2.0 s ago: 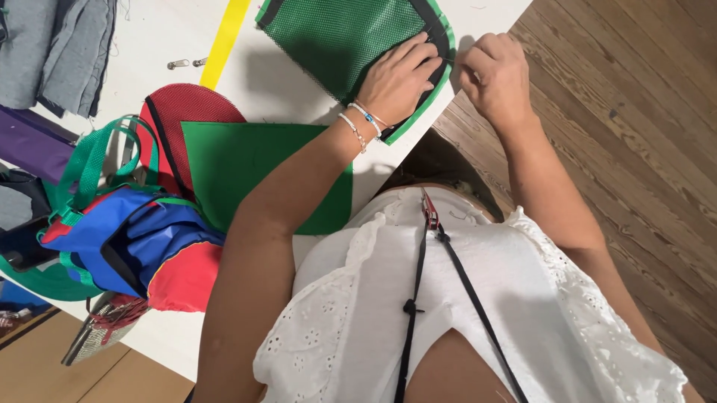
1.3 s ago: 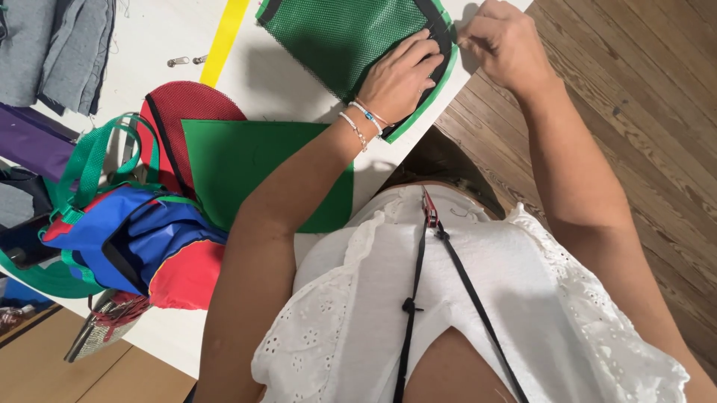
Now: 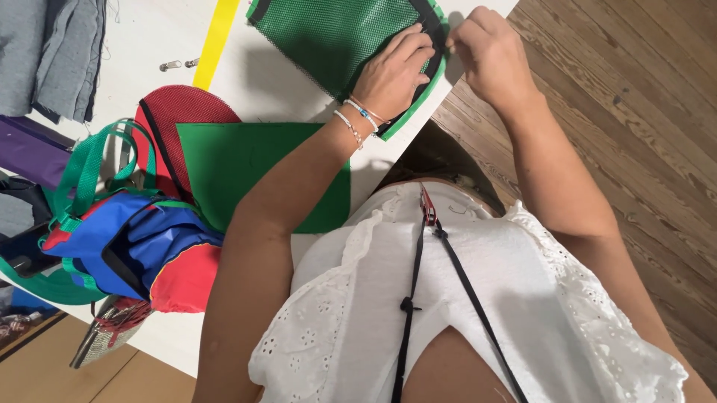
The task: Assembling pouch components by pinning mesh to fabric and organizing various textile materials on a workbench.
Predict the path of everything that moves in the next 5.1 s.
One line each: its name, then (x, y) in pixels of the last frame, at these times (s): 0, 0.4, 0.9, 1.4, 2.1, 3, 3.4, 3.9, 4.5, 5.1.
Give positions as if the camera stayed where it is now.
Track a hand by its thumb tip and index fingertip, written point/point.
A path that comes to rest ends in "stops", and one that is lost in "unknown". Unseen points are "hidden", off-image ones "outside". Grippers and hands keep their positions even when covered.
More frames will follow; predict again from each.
left hand: (423, 75)/(431, 54) (421, 72)/(430, 62) (422, 70)/(435, 57) (422, 69)/(434, 57) (423, 71)/(436, 55) (424, 69)/(434, 53) (425, 70)/(433, 52) (423, 67)/(433, 52) (418, 58)/(444, 39) (301, 9)/outside
right hand: (463, 37)/(455, 44) (464, 22)/(464, 39) (463, 27)/(451, 38) (454, 45)/(455, 51) (453, 51)/(458, 57) (468, 45)/(459, 51) (460, 47)/(455, 53) (459, 50)/(454, 53) (472, 60)/(461, 52) (515, 59)/(517, 38)

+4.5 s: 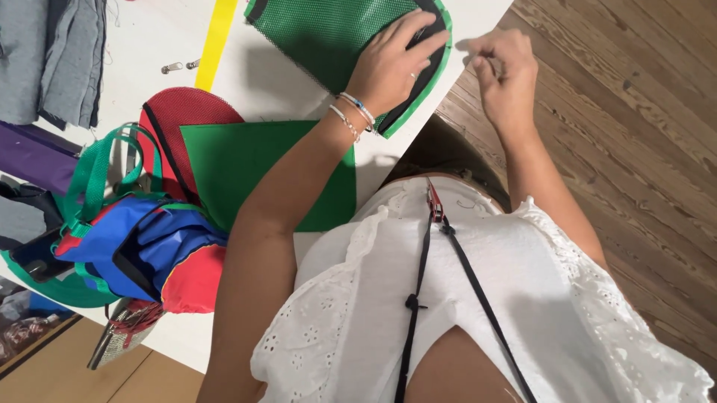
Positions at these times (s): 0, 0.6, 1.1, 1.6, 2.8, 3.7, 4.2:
sewing pin: hidden hidden hidden hidden (406, 149) (431, 136) (491, 65)
left hand: (419, 55)/(445, 35) (299, 11)/outside outside outside (407, 152)/(413, 114) (406, 83)/(420, 44) (407, 50)/(408, 18)
right hand: (474, 56)/(463, 49) (519, 53)/(520, 32) (521, 83)/(516, 78) (527, 85)/(523, 88) (407, 154)/(403, 145) (446, 130)/(443, 138) (497, 64)/(495, 73)

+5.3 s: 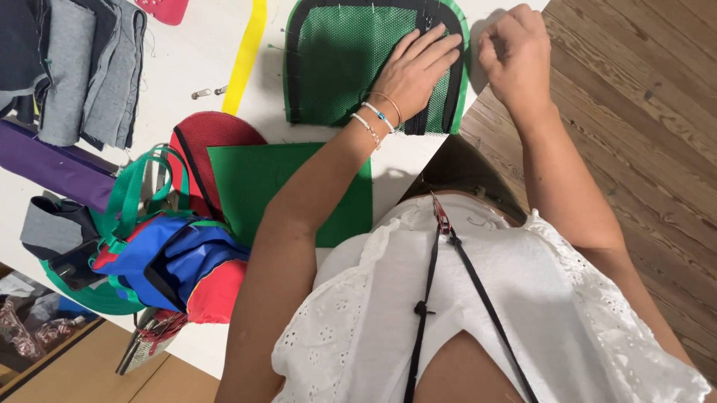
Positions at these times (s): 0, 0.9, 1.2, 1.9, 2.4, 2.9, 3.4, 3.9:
right hand: (485, 39)/(490, 43) (489, 33)/(494, 41) (482, 32)/(496, 44) (482, 35)/(487, 44) (480, 44)/(479, 52) (480, 47)/(476, 53) (471, 46)/(473, 48) (462, 43)/(475, 38)

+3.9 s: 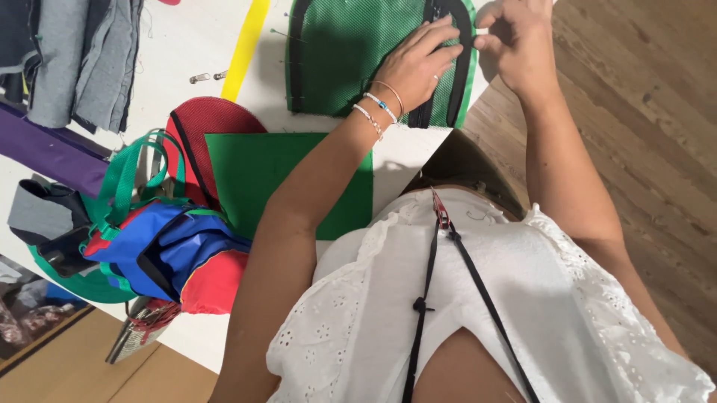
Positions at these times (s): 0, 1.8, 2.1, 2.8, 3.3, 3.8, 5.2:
red-headed sewing pin: hidden hidden hidden hidden (499, 65) (488, 52) (477, 50)
left hand: (442, 59)/(459, 49) outside (420, 115)/(428, 97) (445, 80)/(463, 59) (442, 70)/(472, 62) (444, 68)/(469, 67) (438, 69)/(463, 68)
right hand: (469, 35)/(482, 31) (574, 98)/(575, 105) (463, 144)/(468, 133) (477, 92)/(482, 98) (496, 65)/(497, 70) (499, 52)/(502, 54) (482, 49)/(497, 57)

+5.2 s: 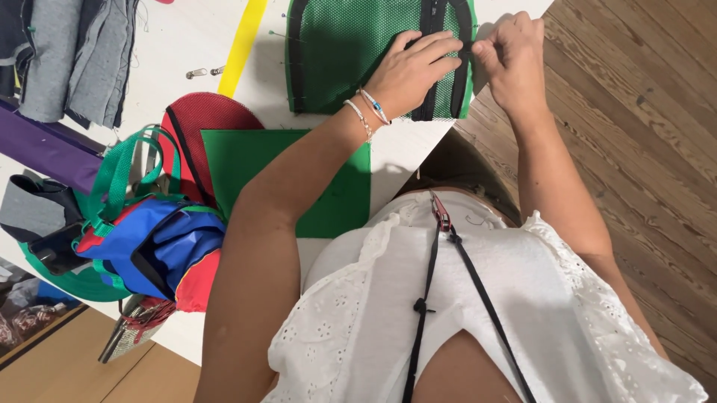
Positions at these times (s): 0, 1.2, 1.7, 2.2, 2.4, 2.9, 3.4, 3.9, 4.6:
yellowish sewing pin: hidden hidden hidden hidden hidden (471, 141) (490, 73) (473, 67) (474, 64)
left hand: (432, 65)/(457, 64) (424, 62)/(453, 51) outside unknown
right hand: (475, 44)/(490, 53) (484, 49)/(502, 36) (558, 104)/(563, 103) (556, 106)/(559, 110) (489, 130)/(489, 128) (468, 139)/(470, 138) (486, 71)/(491, 71) (476, 66)/(480, 64) (475, 61)/(488, 66)

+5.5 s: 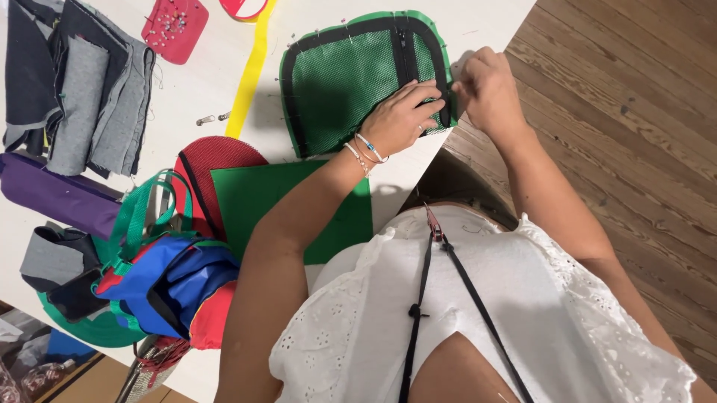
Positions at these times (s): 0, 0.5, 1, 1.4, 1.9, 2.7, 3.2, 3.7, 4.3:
yellowish sewing pin: (450, 88) (450, 89) (465, 81) (546, 91) (533, 102) (452, 90) stops
left hand: (433, 119)/(442, 103) (435, 119)/(441, 103) (434, 118)/(441, 104) (482, 99)/(489, 85) (519, 102)/(516, 103) (426, 119)/(446, 97) stops
right hand: (457, 82)/(470, 88) (449, 81)/(457, 90) (473, 68)/(476, 91) (555, 92)/(558, 88) (538, 106)/(545, 98) (457, 84)/(470, 91) (458, 88)/(468, 90) (459, 89)/(469, 93) (462, 93)/(468, 94)

